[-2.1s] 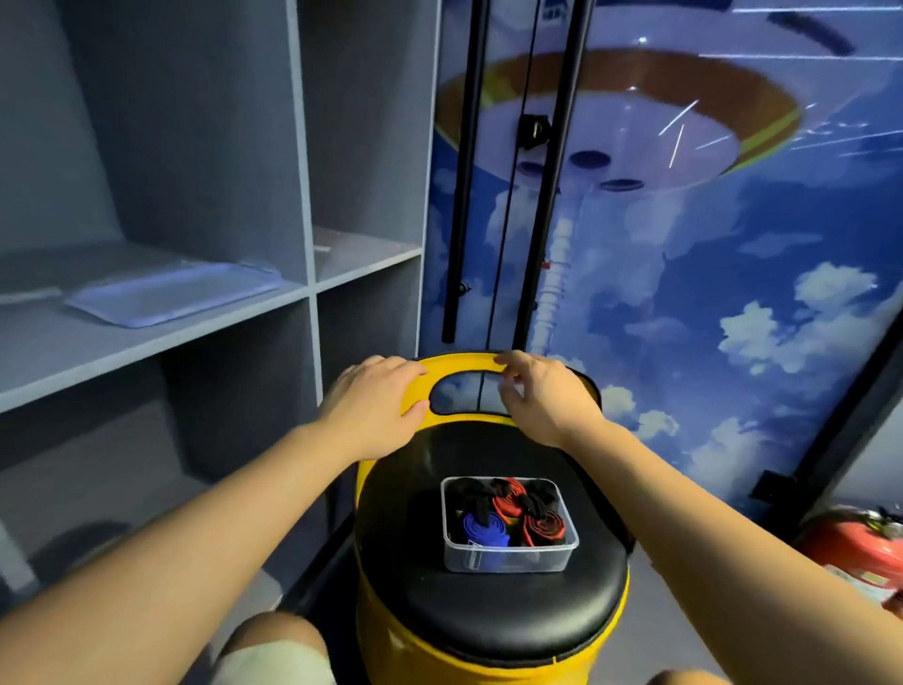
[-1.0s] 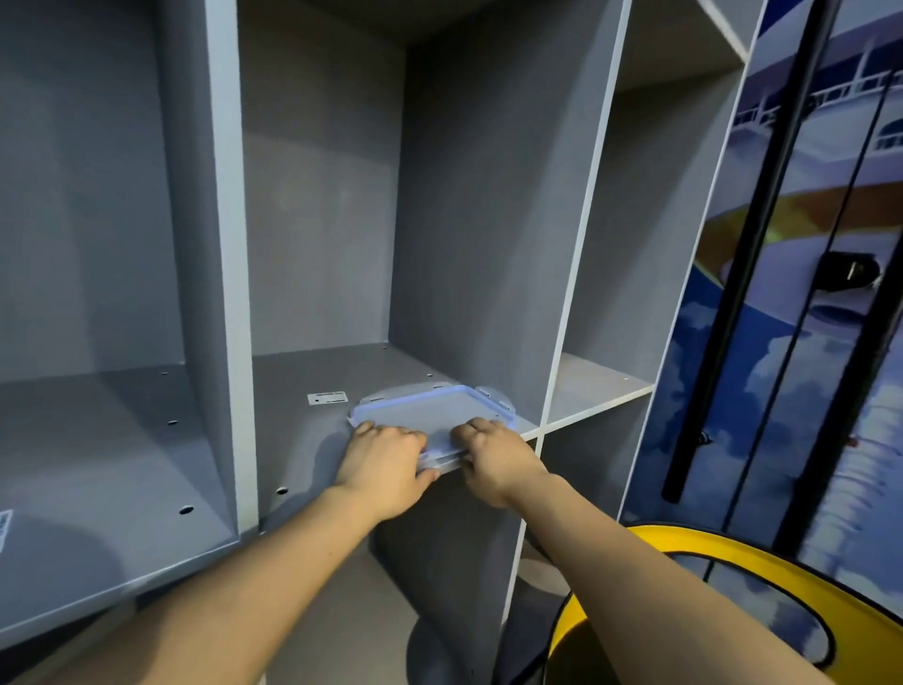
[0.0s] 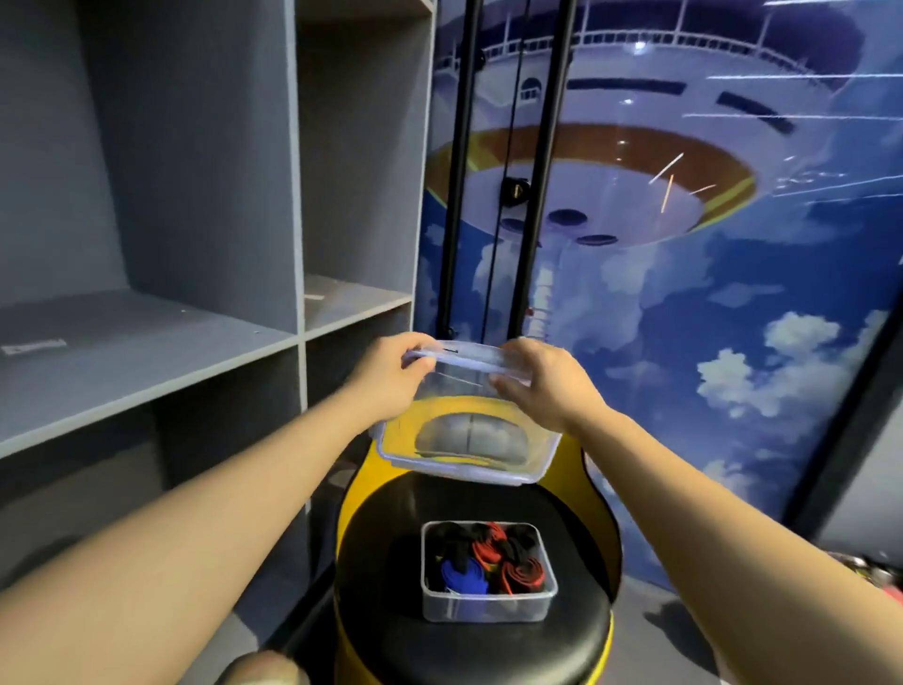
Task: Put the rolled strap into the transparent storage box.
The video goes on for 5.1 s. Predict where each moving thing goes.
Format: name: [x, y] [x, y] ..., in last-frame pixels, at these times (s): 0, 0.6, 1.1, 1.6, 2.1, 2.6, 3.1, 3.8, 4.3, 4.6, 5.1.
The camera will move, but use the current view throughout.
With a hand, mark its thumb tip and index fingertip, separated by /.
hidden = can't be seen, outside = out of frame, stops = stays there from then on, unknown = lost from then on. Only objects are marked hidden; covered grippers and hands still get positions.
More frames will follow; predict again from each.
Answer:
clear plastic lid with blue rim: [467, 412] [513, 559] [487, 553] [483, 557] [483, 560] [489, 557] [487, 556] [485, 558] stops
left hand: [428, 360]/[444, 353] [460, 505]/[463, 507] [431, 536]/[430, 531] [429, 540]/[421, 526] [428, 537]/[434, 513] [487, 554]/[469, 542] [489, 552]/[482, 520] [489, 559]/[476, 521] [478, 545]/[471, 519] [440, 534]/[417, 519] [429, 536]/[421, 526]
right hand: [492, 376]/[502, 356] [557, 527]/[573, 541] [536, 525]/[547, 530] [536, 535]/[539, 520] [538, 534]/[537, 525] [530, 540]/[527, 539] [506, 549]/[510, 522] [501, 549]/[508, 524] [503, 550]/[510, 523] [523, 543]/[534, 527] [530, 545]/[539, 527]

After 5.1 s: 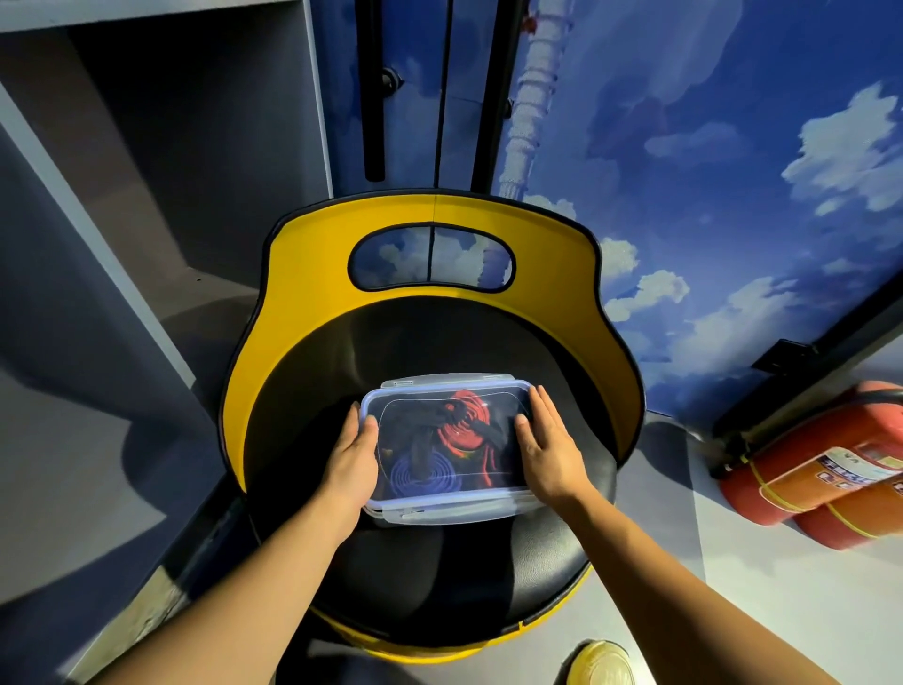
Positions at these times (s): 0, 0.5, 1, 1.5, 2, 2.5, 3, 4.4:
left hand: [369, 415]/[358, 397] [374, 413]/[365, 399] [429, 514]/[440, 436] [419, 510]/[439, 448] [398, 505]/[438, 458] [392, 512]/[438, 459] [424, 511]/[441, 451] [396, 513]/[434, 458]
right hand: [520, 416]/[532, 387] [520, 415]/[539, 389] [516, 440]/[533, 398] [512, 454]/[528, 406] [516, 463]/[515, 414] [500, 511]/[504, 426] [501, 507]/[506, 423] [524, 495]/[506, 441]

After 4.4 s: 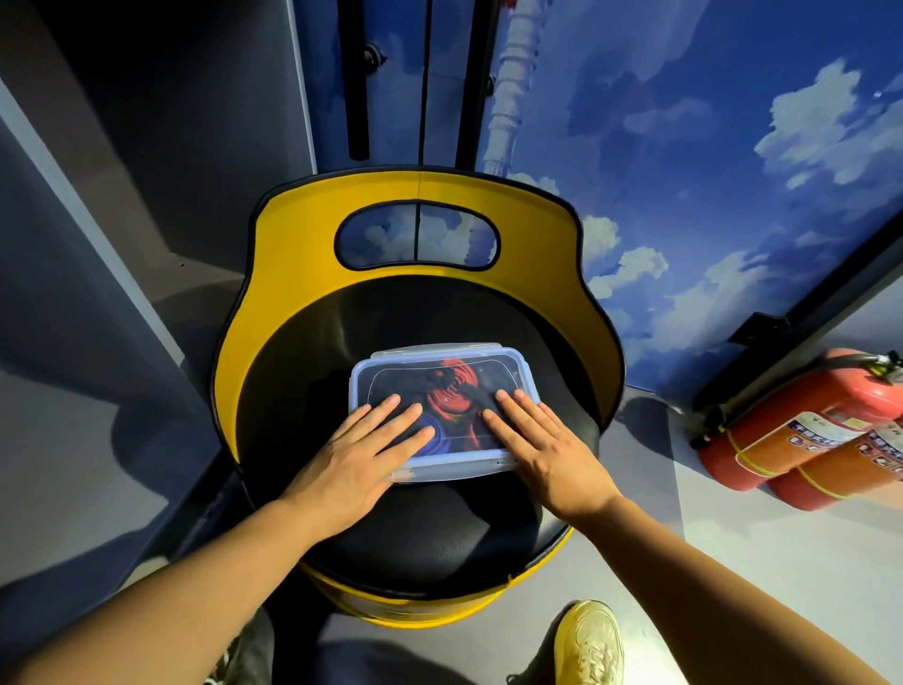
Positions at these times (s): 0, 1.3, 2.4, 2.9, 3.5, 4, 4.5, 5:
left hand: [388, 478]/[424, 423] [410, 468]/[427, 429] [416, 465]/[431, 428] [438, 460]/[458, 418] [441, 458]/[460, 422] [445, 460]/[464, 422] [446, 457]/[465, 419] [444, 456]/[448, 394]
right hand: [511, 456]/[493, 406] [496, 471]/[483, 419] [509, 451]/[509, 401] [514, 449]/[509, 401] [514, 388]/[513, 371] [519, 368]/[513, 355] [531, 365]/[525, 386] [531, 369]/[526, 372]

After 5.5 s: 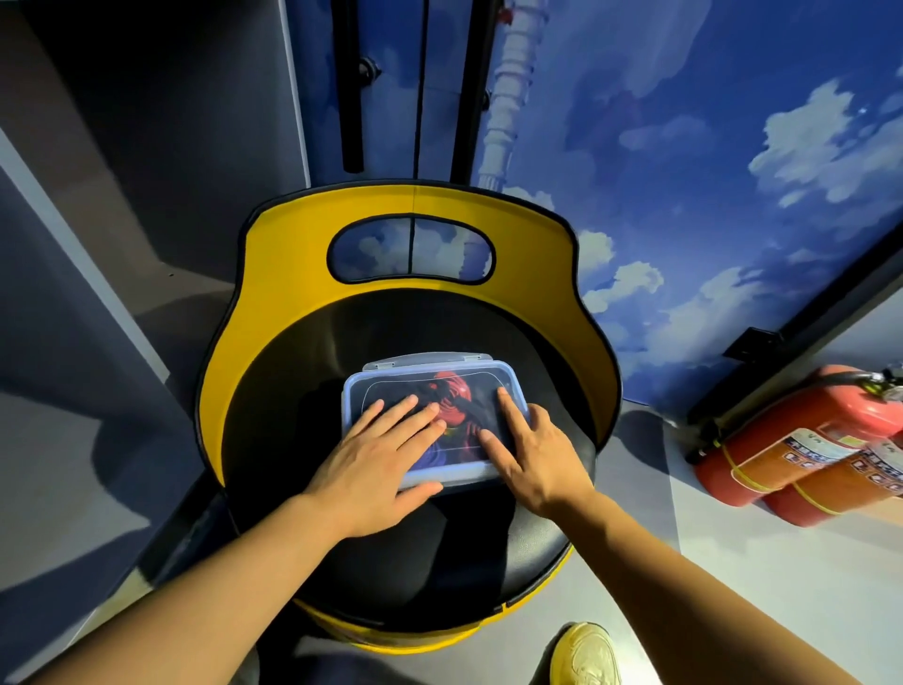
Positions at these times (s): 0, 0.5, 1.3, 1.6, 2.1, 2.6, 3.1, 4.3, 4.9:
clear plastic lid with blue rim: [437, 422] [434, 424] [435, 432] [434, 432] [437, 443] [442, 435] [433, 431] stops
transparent storage box of rolled straps: [440, 434] [440, 434] [440, 434] [435, 440] [436, 454] [441, 448] [433, 436] [433, 436] [433, 446]
left hand: [438, 482]/[440, 418] [419, 384]/[408, 353] [421, 380]/[415, 375] [420, 374]/[415, 365] [371, 414]/[378, 419] [382, 400]/[384, 385] [381, 361]/[365, 358] [379, 374]/[370, 372] [366, 429]/[378, 451]
right hand: [485, 434]/[503, 385] [452, 383]/[459, 359] [443, 375]/[445, 370] [462, 392]/[471, 381] [486, 410]/[512, 417] [493, 426]/[501, 382] [485, 364]/[491, 367] [484, 382]/[474, 396] [494, 429]/[483, 441]

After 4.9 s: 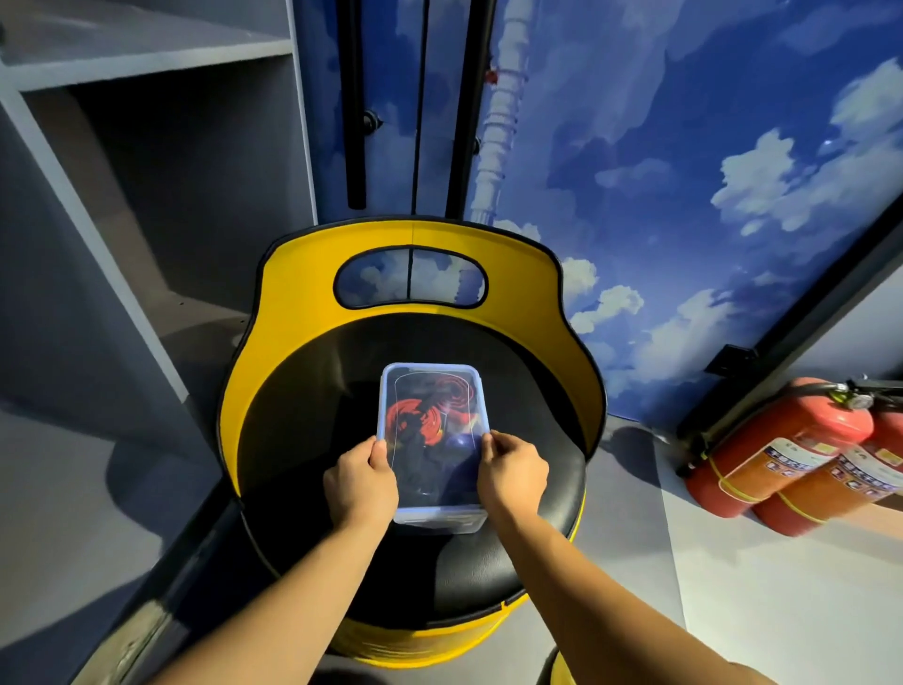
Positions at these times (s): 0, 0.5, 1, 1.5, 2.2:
clear plastic lid with blue rim: [435, 441] [434, 429] [433, 416] stops
transparent storage box of rolled straps: [435, 452] [434, 440] [433, 428] stops
left hand: [373, 439]/[384, 459] [385, 452]/[385, 476] [383, 443]/[388, 475] [422, 489]/[409, 435] [414, 480]/[397, 426]
right hand: [490, 438]/[480, 449] [494, 447]/[485, 463] [494, 440]/[492, 477] [456, 487]/[468, 431] [458, 476]/[472, 427]

